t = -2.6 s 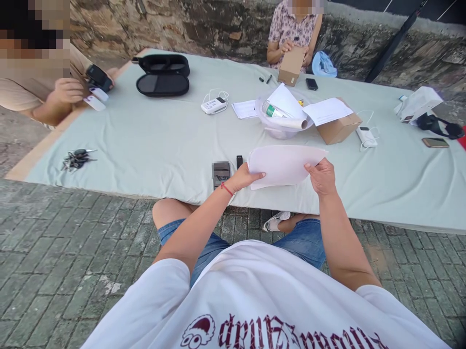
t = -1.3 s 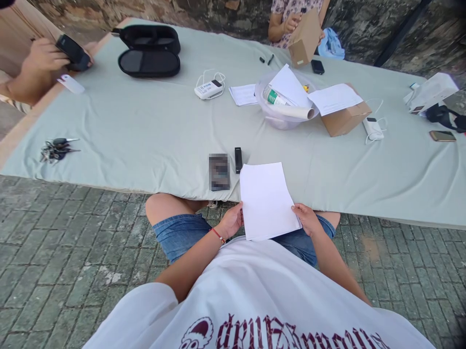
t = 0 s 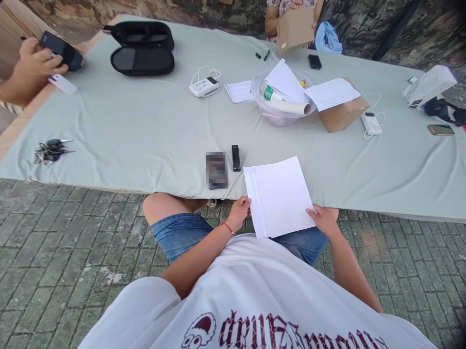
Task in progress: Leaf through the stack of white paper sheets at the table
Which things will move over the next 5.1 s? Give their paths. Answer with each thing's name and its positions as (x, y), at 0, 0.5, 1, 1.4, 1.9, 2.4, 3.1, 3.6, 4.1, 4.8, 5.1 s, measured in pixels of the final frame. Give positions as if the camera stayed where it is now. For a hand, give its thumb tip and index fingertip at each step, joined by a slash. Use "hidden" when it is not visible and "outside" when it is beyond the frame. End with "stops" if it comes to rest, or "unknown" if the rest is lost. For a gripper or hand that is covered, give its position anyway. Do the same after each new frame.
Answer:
right hand: (307, 210)/(305, 210) (304, 208)/(300, 206) stops

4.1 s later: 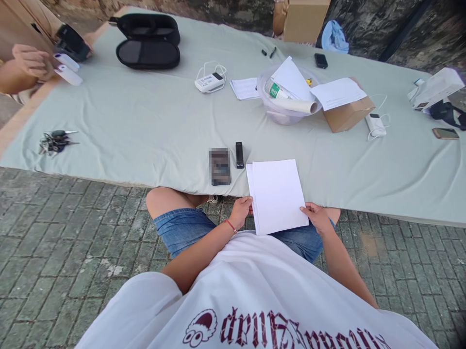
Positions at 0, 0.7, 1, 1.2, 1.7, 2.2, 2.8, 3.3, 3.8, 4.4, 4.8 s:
left hand: (255, 197)/(256, 202) (253, 196)/(254, 201) (253, 195)/(255, 200) (253, 195)/(255, 200) (253, 196)/(252, 204) (253, 196)/(255, 203) (253, 195)/(255, 202) (253, 195)/(255, 202) (252, 196)/(250, 205) (262, 199)/(265, 202) (267, 205)/(268, 203)

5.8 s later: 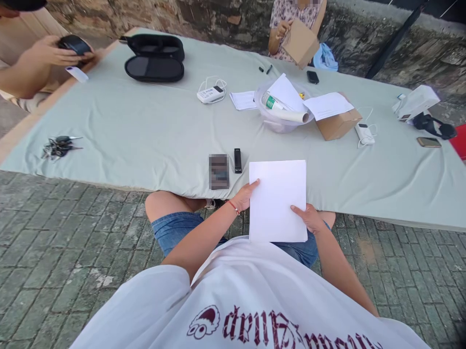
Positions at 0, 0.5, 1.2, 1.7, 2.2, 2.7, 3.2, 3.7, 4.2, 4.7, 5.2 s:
stack of white paper sheets: (277, 201) (270, 195) (267, 199) (267, 201) (272, 196) stops
right hand: (291, 207)/(288, 204) (278, 163)/(276, 154) (259, 165)/(255, 164) (256, 169)/(251, 165) (292, 176)/(287, 178) (286, 182)/(285, 181) (286, 181)/(285, 181) (284, 183)/(284, 183) (284, 183)/(283, 183) (284, 182)/(283, 183) (295, 176)/(290, 178)

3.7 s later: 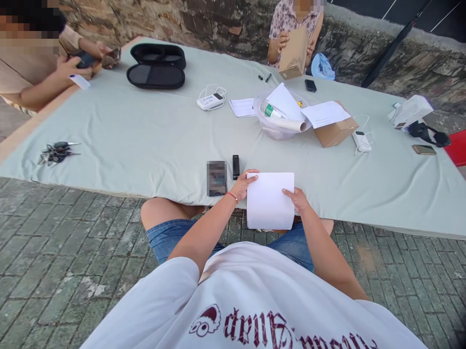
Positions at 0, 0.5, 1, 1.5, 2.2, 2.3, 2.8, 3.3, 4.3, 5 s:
left hand: (259, 176)/(258, 173) (258, 177)/(258, 174) (255, 174)/(257, 172) (260, 180)/(261, 181) (253, 177)/(260, 181) (251, 175)/(260, 180) (252, 178)/(260, 181) (249, 175)/(259, 180) (253, 176)/(260, 183) (253, 176)/(261, 183)
right hand: (283, 190)/(282, 190) (282, 190)/(281, 190) (283, 189)/(282, 189) (293, 183)/(288, 185) (292, 182)/(289, 187) (292, 182)/(290, 188) (291, 180)/(290, 188) (291, 181)/(289, 187) (256, 176)/(247, 175) (268, 178)/(265, 175)

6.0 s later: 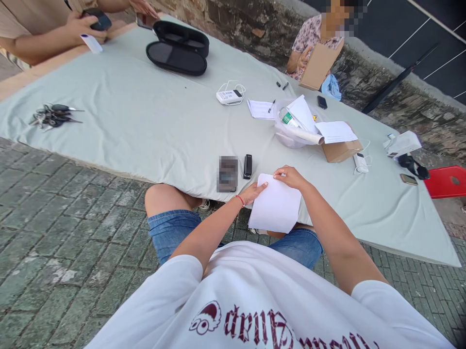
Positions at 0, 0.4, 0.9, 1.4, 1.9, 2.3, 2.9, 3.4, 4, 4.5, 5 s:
stack of white paper sheets: (276, 204) (276, 203) (274, 203) (274, 204) (271, 200) (266, 214) (263, 210) (268, 209) (272, 214) stops
left hand: (269, 182)/(271, 188) (267, 180)/(270, 187) (267, 179)/(269, 186) (267, 180)/(268, 188) (266, 196)/(268, 199) (257, 213)/(258, 220) (250, 209)/(251, 213) (256, 206)/(256, 210) (256, 206)/(259, 212) (263, 209)/(261, 211) (264, 210)/(262, 212)
right hand: (274, 176)/(273, 179) (272, 177)/(270, 178) (263, 178)/(257, 174) (261, 177)/(260, 178) (261, 175)/(259, 179) (260, 178)/(260, 183) (283, 188)/(285, 191) (287, 205)/(282, 204) (292, 211)/(286, 211) (290, 216)/(286, 221) (290, 217)/(286, 224)

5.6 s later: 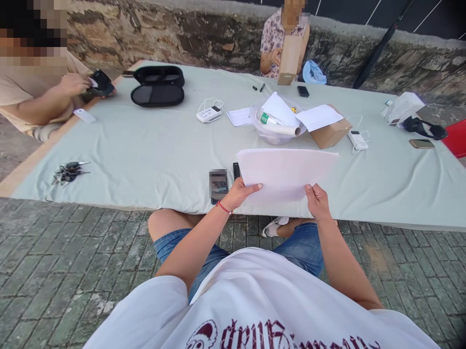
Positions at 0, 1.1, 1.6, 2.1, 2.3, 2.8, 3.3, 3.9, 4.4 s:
stack of white paper sheets: (284, 175) (277, 214) (276, 205) (276, 207) (275, 207) (276, 207) (274, 208) (274, 210) (273, 204)
left hand: (261, 186)/(261, 178) (252, 202)/(253, 208) (253, 197)/(253, 202) (253, 199)/(254, 203) (249, 191)/(250, 192) (251, 191)/(253, 188) (250, 191)/(253, 190) (251, 192)/(253, 190) (255, 184)/(255, 184)
right hand: (307, 187)/(300, 189) (293, 213)/(288, 211) (296, 203)/(290, 199) (296, 203)/(290, 203) (296, 205)/(290, 205) (297, 206)/(291, 205) (295, 205)/(292, 210) (296, 204)/(291, 207) (290, 187)/(291, 190)

